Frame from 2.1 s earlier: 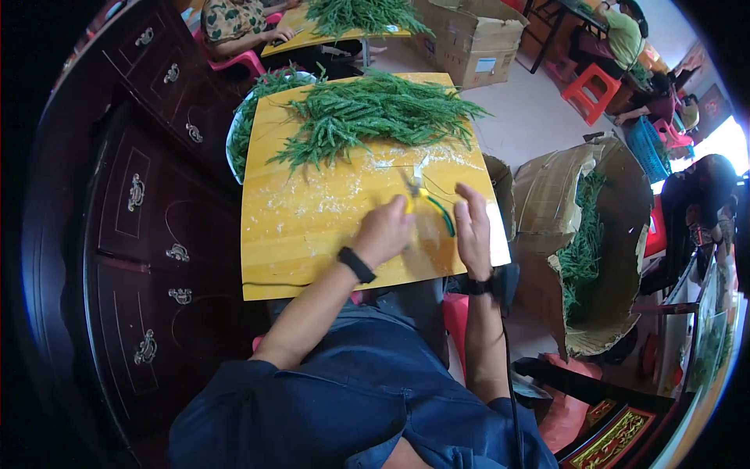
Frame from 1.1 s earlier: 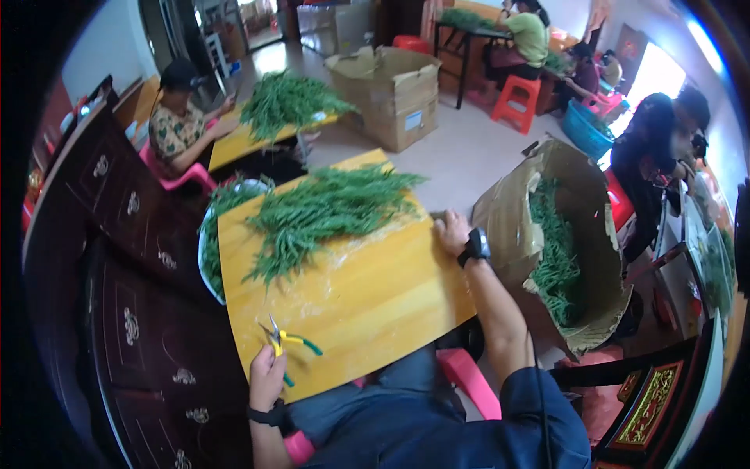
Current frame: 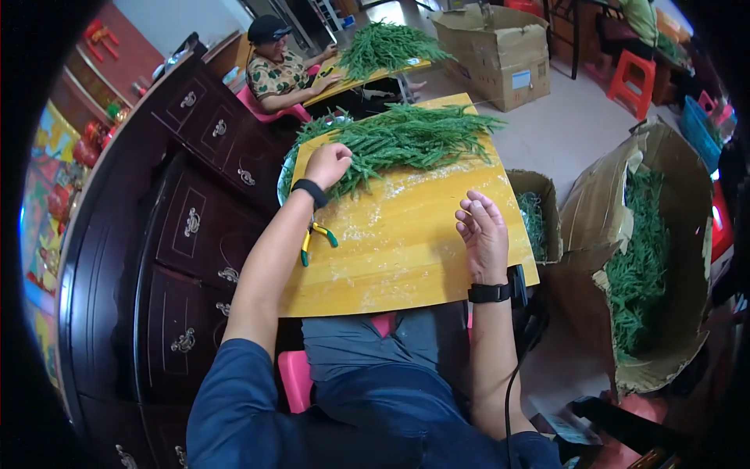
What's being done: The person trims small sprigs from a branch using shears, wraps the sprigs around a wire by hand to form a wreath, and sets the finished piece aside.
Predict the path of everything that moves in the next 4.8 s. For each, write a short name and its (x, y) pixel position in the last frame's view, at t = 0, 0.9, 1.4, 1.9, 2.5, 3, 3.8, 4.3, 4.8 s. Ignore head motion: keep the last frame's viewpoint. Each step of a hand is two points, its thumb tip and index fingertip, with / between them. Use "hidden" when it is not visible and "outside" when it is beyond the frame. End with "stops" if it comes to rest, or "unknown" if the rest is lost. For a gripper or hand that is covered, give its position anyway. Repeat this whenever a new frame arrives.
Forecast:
green sprig with wire stem: hidden (346, 177) (425, 221) (432, 212) (474, 209) (447, 213) (420, 228) (408, 243) (395, 237)
left hand: (345, 162)/(344, 159) (331, 180)/(324, 177) (400, 237)/(397, 233) (420, 220)/(419, 207) (370, 157)/(371, 152) (394, 212)/(406, 209) (368, 221)/(377, 213) (389, 217)/(397, 207) (393, 219)/(392, 205)
right hand: (477, 203)/(472, 194) (434, 211)/(430, 206) (435, 202)/(436, 198) (428, 205)/(423, 202) (464, 191)/(456, 191) (459, 194)/(449, 188) (449, 202)/(433, 207) (433, 216)/(420, 227) (409, 227)/(407, 219)

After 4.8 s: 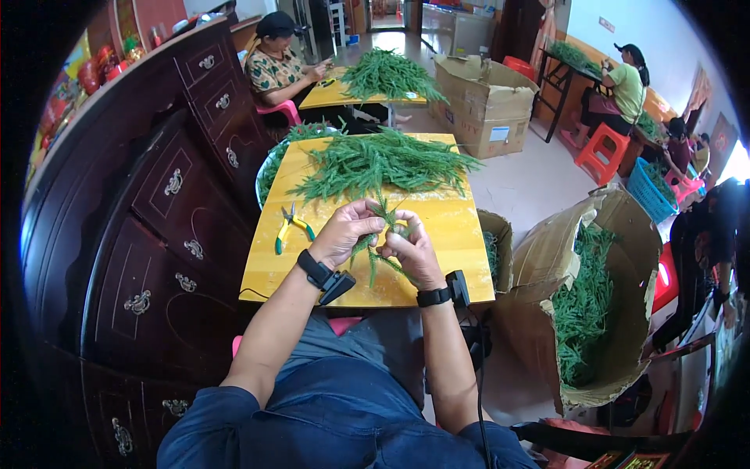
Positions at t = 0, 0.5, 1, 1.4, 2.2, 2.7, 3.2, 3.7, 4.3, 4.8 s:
green sprig with wire stem: (380, 238) (384, 242) (382, 245) (383, 248) (378, 249) (377, 252) (376, 254) (379, 258) (376, 268) (379, 261)
left hand: (383, 221)/(383, 209) (386, 226)/(387, 218) (381, 228)/(383, 223) (382, 231)/(383, 228) (378, 234)/(384, 225) (375, 236)/(380, 222) (373, 238)/(378, 227) (376, 235)/(380, 232) (373, 249)/(373, 254) (373, 240)/(373, 230)
right hand: (394, 232)/(392, 225) (396, 227)/(394, 230) (396, 227)/(395, 230) (396, 226)/(398, 234) (392, 230)/(392, 235) (391, 231)/(389, 233) (390, 234)/(388, 234) (392, 227)/(390, 229) (384, 237)/(383, 239) (382, 234)/(381, 236)

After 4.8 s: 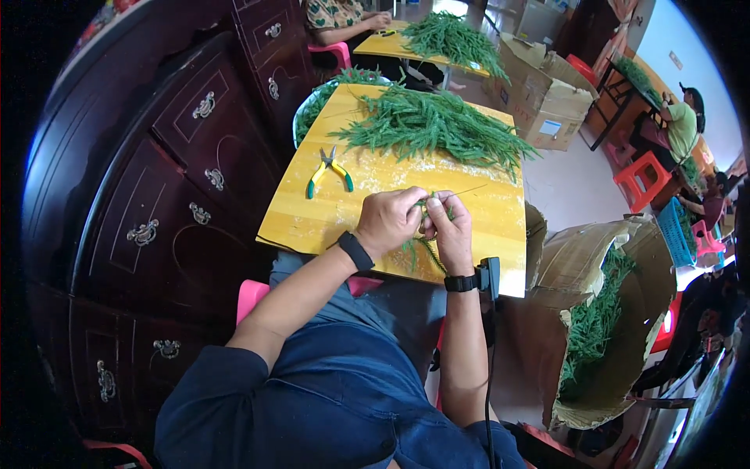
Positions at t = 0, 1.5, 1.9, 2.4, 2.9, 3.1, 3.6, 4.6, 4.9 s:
green sprig with wire stem: (422, 229) (402, 234) (410, 234) (410, 228) (398, 253) (401, 240) (407, 235) (401, 226) (400, 242)
left hand: (420, 205)/(423, 195) (400, 211)/(414, 216) (407, 229)/(411, 225) (407, 209)/(407, 201) (394, 233)/(393, 239) (402, 218)/(392, 221) (406, 206)/(413, 225) (398, 211)/(398, 202) (399, 219)/(404, 228)
right hand: (432, 201)/(429, 203) (421, 212)/(419, 212) (412, 213)/(411, 216) (421, 203)/(417, 207) (403, 224)/(399, 230) (404, 210)/(407, 216) (425, 207)/(420, 212) (410, 201)/(406, 206) (412, 214)/(409, 219)

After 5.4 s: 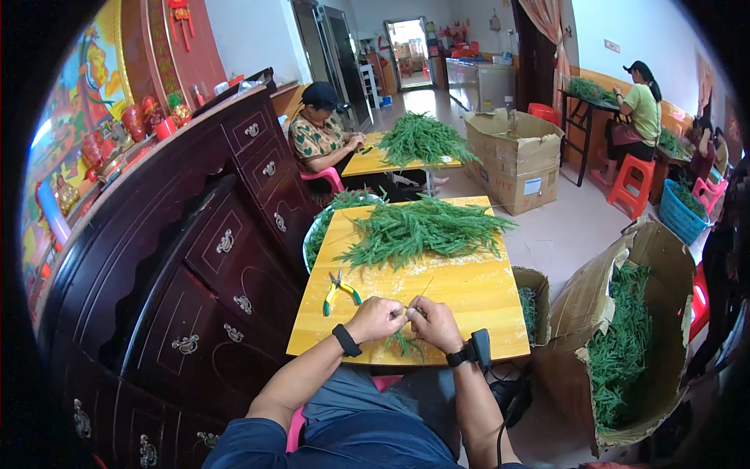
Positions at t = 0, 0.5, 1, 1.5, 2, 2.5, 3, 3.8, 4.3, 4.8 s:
green sprig with wire stem: (404, 332) (418, 325) (416, 309) (412, 320) (444, 281) (460, 284) stops
green sprig with wire stem: hidden hidden hidden hidden hidden hidden (423, 245) (438, 284) (421, 291) (419, 304)
left hand: (405, 318)/(395, 320) (417, 303)/(407, 305) (419, 296)/(405, 303) (418, 302)/(405, 305) (431, 275)/(424, 284) (411, 243)/(407, 241) (416, 250)/(413, 245) (410, 306)/(415, 295) (399, 281)/(402, 280) (396, 284)/(404, 279)
right hand: (410, 312)/(412, 313) (424, 302)/(425, 302) (426, 301)/(428, 289) (428, 307)/(426, 300) (453, 290)/(455, 276) (430, 298)/(431, 289) (431, 296)/(432, 289) (465, 279)/(463, 278) (451, 284)/(448, 280) (450, 286)/(439, 286)

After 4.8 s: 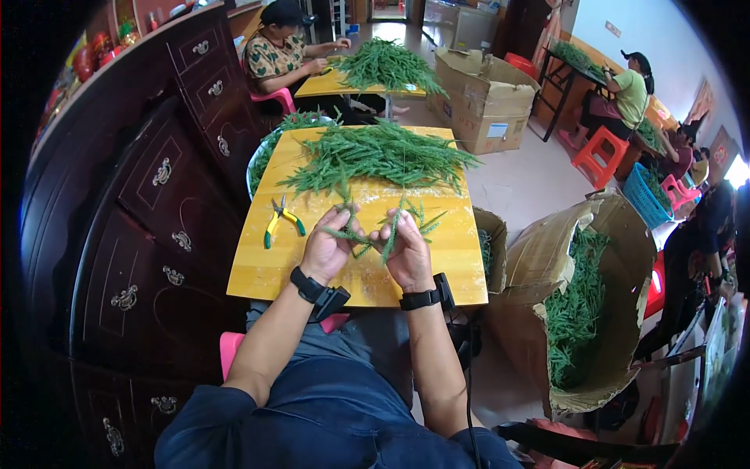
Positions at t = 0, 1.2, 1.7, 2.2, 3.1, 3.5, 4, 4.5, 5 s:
green sprig with wire stem: (368, 237) (373, 239) (372, 243) (370, 245) (368, 248) (359, 244) (360, 248) (354, 259) (356, 260)
left hand: (343, 213)/(352, 208) (378, 221)/(380, 218) (374, 221)/(377, 215) (370, 226)/(371, 221) (369, 227)/(365, 224) (363, 225)/(356, 226) (366, 230)/(360, 232) stops
right hand: (404, 219)/(392, 218) (394, 224)/(388, 230) (387, 225)/(387, 226) (380, 230)/(381, 234) (376, 235)/(377, 236) (376, 237)/(375, 225) (382, 234)/(379, 225) (372, 247)/(373, 240) (373, 241)/(377, 239)

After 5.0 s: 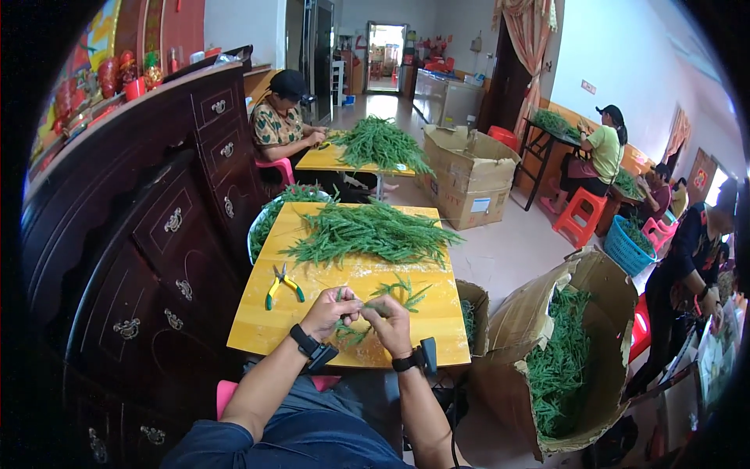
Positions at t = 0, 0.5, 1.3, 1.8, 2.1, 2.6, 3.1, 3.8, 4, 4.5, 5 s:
left hand: (361, 305)/(357, 306) (361, 301)/(357, 303) (351, 303)/(346, 306) (352, 307)/(349, 307) (349, 307)/(343, 308) (353, 304)/(348, 306) (351, 299)/(347, 302) (355, 313)/(350, 316) (356, 316)/(353, 318) (353, 314)/(349, 316) (347, 314)/(342, 315)
right hand: (368, 310)/(372, 308) (371, 301)/(372, 300) (364, 312)/(363, 302) (358, 320)/(355, 318) (358, 317)/(359, 310) (363, 310)/(363, 307) (363, 301)/(364, 300) (363, 315)/(360, 316) (362, 318)/(359, 324) (362, 319)/(357, 316) (358, 319)/(354, 317)

